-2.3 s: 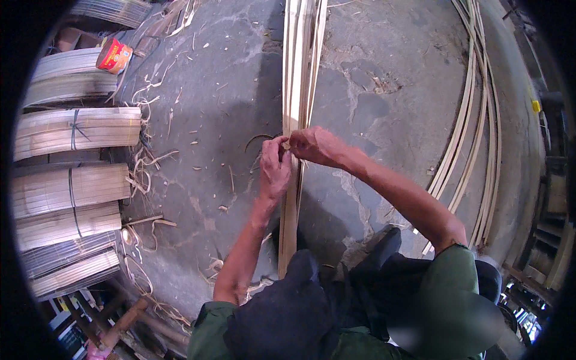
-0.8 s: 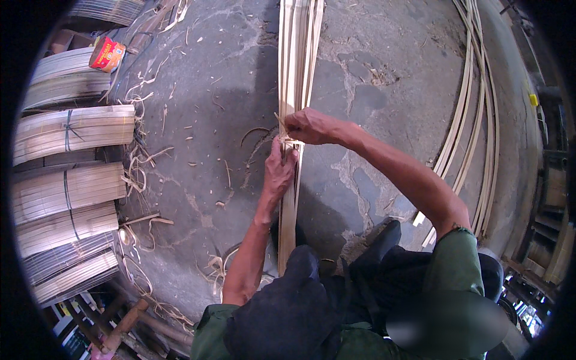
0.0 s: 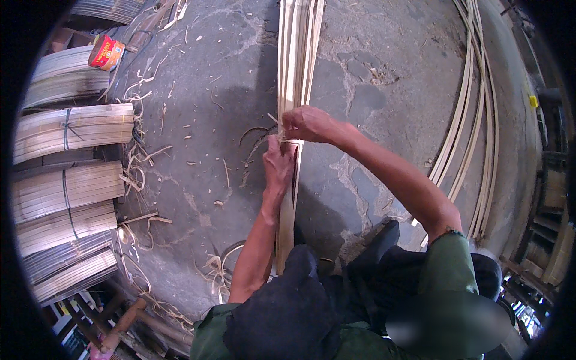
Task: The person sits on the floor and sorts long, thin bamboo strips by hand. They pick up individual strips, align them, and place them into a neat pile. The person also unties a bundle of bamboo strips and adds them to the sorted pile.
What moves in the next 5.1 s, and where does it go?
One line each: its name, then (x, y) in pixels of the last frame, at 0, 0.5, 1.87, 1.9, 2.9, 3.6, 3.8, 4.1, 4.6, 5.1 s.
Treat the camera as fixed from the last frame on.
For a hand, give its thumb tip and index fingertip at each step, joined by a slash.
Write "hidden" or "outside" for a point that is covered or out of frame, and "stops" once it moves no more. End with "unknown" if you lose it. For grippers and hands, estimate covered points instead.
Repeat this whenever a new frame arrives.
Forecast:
thin bamboo tie: (285, 139) (283, 138) (271, 138) (271, 138) (270, 147) (267, 143) (270, 161) (270, 149) (267, 143) (271, 146)
left hand: (293, 140)/(283, 140) (290, 146)/(283, 139) (256, 146)/(252, 141) (254, 147)/(247, 141) (271, 154)/(267, 143) (261, 143)/(258, 147) (268, 148)/(261, 156) (257, 134)/(264, 114) (262, 150)/(258, 144) (266, 159)/(262, 162)
right hand: (287, 133)/(291, 127) (286, 131)/(281, 126) (294, 136)/(288, 120) (295, 139)/(288, 124) (295, 138)/(285, 124) (292, 137)/(282, 124) (291, 138)/(281, 124) (297, 140)/(281, 123) stops

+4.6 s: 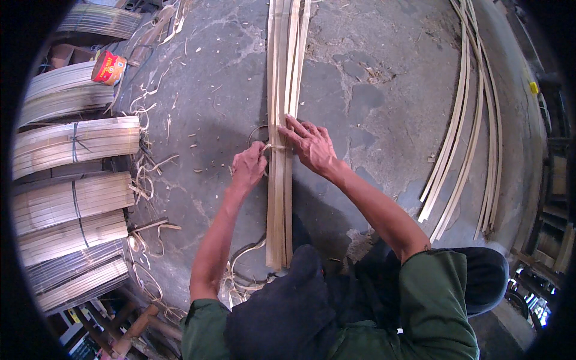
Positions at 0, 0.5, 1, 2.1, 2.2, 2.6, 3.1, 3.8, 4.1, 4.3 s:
thin bamboo tie: (269, 148) (273, 150) (269, 151) (274, 149) (272, 148) (267, 161) (269, 157) (262, 161) (255, 149) (262, 140)
left hand: (265, 155)/(261, 149) (269, 163)/(265, 167) (254, 152)/(251, 156) (264, 153)/(266, 146) (265, 147)/(265, 144) (263, 156)/(262, 163) (261, 167)/(266, 159) (258, 148)/(263, 154) (249, 158)/(226, 148) (291, 193)/(256, 175)
right hand: (298, 143)/(282, 128) (300, 144)/(285, 127) (297, 144)/(281, 128) (299, 145)/(283, 129) (299, 144)/(283, 127) (299, 144)/(283, 127) (297, 147)/(283, 128) (286, 152)/(273, 135) (274, 155)/(276, 151) (279, 147)/(282, 148)

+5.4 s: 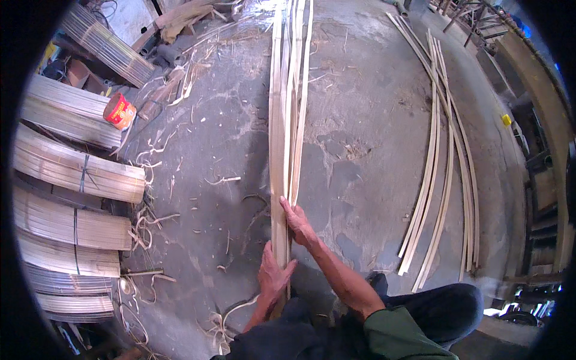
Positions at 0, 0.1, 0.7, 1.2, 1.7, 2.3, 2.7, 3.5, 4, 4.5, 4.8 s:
bundle of long bamboo strips: (287, 148) (281, 147) (296, 126) (307, 144) (347, 127) (404, 172) (405, 173) (378, 28) outside (389, 145) (416, 122)
left hand: (293, 263)/(267, 241) (292, 262)/(266, 241) (298, 239)/(284, 223) (307, 239)/(314, 230) (381, 221)/(379, 217) (399, 106)/(372, 95) (394, 172)/(412, 179) outside (401, 18)/outside (330, 137)/(351, 111) (422, 198)/(412, 176)
right hand: (279, 201)/(280, 206) (281, 195)/(268, 201) (286, 171)/(282, 171) (308, 163)/(292, 172) (344, 184)/(358, 172) (416, 305)/(429, 288) (392, 339)/(404, 321) (395, 224)/(395, 180) (536, 95)/(505, 75) (442, 164)/(434, 154) (462, 136)/(457, 130)

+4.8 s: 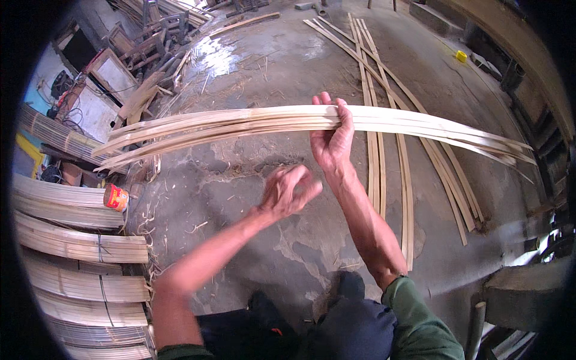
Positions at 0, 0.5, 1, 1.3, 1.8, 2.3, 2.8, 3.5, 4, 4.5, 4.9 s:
bundle of long bamboo strips: (301, 118) (272, 169) (208, 180) (212, 180) (237, 115) (316, 135) (312, 138) (320, 135) (316, 134) (309, 132) (322, 144)
left hand: (319, 186)/(312, 169) (230, 148)/(239, 155) (171, 138)/(175, 133) (184, 124)/(188, 122) (274, 106)/(314, 104) (362, 224)/(381, 228) (362, 199)/(366, 204) (366, 190)/(367, 195) (331, 168)/(336, 173) (343, 192)/(341, 193) (330, 178)/(328, 179)
right hand: (341, 105)/(337, 101) (356, 254)/(352, 212) (372, 252)/(384, 231) (355, 267)/(347, 253) (348, 181)/(345, 188) (340, 157)/(346, 162) (385, 297)/(386, 286) (373, 298)/(375, 298) (341, 237)/(344, 243) (338, 248)/(340, 251) (344, 223)/(347, 227)

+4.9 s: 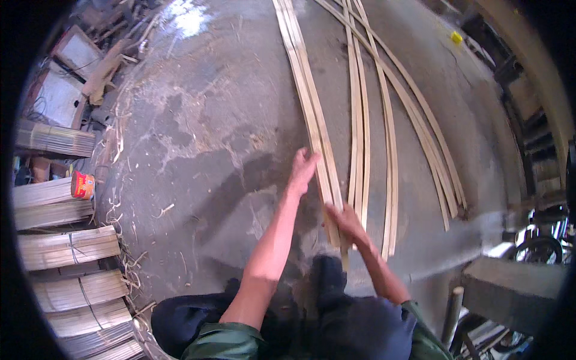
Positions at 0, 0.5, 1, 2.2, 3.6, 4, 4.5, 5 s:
bundle of long bamboo strips: (315, 126) (292, 128) stops
single long bamboo strip: hidden (317, 155) (286, 110) (246, 121) (239, 129) (238, 128) (233, 124) (233, 124)
single long bamboo strip: hidden (335, 163) (323, 108) (255, 120) (256, 129) (254, 127) (255, 120) (258, 126)
single long bamboo strip: hidden hidden hidden hidden hidden hidden (306, 114) (277, 123)
left hand: (312, 152)/(309, 152) (320, 195)/(312, 193) (309, 189)/(311, 194) (276, 201)/(273, 206) (279, 201)/(267, 197) (281, 202)/(271, 198) (283, 193)/(277, 190) (286, 199)/(281, 195)
right hand: (328, 205)/(329, 208) (345, 227)/(351, 219) (351, 201)/(357, 192) (286, 218)/(290, 203) (289, 231)/(289, 217) (344, 209)/(354, 198) (326, 214)/(333, 202) (297, 217)/(305, 203)

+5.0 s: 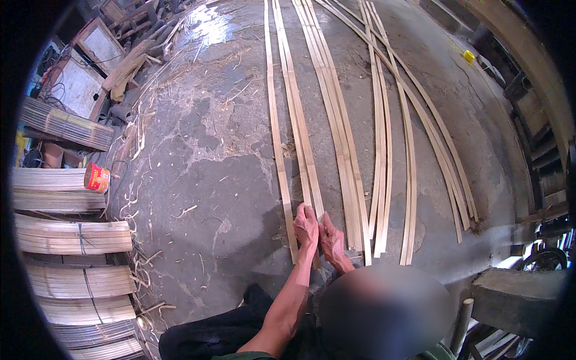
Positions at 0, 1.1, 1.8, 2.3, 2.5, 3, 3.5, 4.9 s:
single long bamboo strip: (304, 133) (306, 131) (299, 123) (310, 129) (302, 128) (307, 129) (302, 127) (296, 125)
single long bamboo strip: hidden hidden (353, 129) (328, 130) (311, 128) (314, 129) (310, 127) (304, 124)
left hand: (310, 207)/(305, 203) (311, 203)/(302, 198) (311, 195)/(309, 189) (321, 211)/(313, 201) (320, 213)/(311, 202) (321, 213)/(311, 199) (322, 214)/(310, 197) (312, 203)/(305, 192)
right hand: (320, 225)/(327, 212) (324, 228)/(328, 217) (367, 220)/(372, 213) (336, 214)/(340, 202) (328, 209)/(331, 198) (328, 212)/(331, 199) (326, 213)/(329, 200) (312, 221)/(314, 206)

